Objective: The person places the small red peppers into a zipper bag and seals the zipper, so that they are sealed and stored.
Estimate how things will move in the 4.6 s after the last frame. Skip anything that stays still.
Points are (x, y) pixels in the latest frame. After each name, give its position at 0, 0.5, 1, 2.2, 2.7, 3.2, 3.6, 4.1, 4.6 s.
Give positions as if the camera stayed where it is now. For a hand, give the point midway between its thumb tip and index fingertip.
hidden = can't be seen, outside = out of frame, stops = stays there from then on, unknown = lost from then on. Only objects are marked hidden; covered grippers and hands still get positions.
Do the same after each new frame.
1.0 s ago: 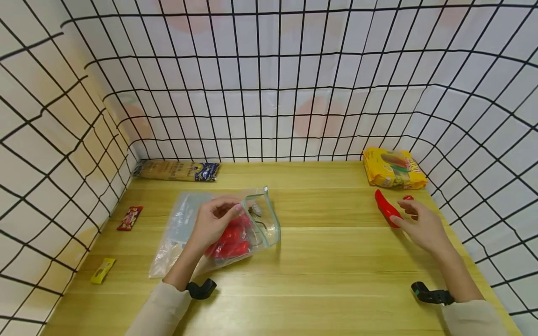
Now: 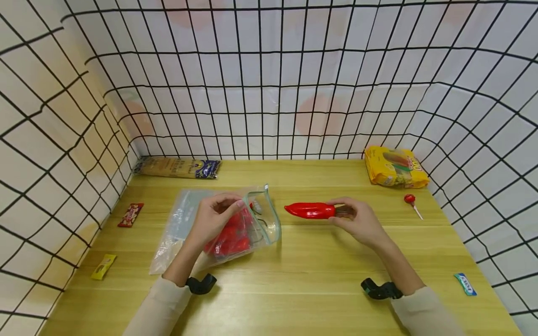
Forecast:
red chili pepper: (311, 211) (261, 207) (256, 206) hidden hidden hidden hidden hidden hidden
clear zipper bag of red peppers: (220, 232) (220, 232) (221, 232) (221, 230) (258, 218) (295, 198) (291, 197) (289, 203) (285, 205)
left hand: (246, 203) (247, 203) (246, 201) (250, 201) (250, 188) (301, 166) (262, 153) (267, 158) (267, 160)
right hand: (332, 211) (278, 207) (272, 205) (280, 227) (313, 189) (306, 135) (306, 142) (292, 148) (284, 161)

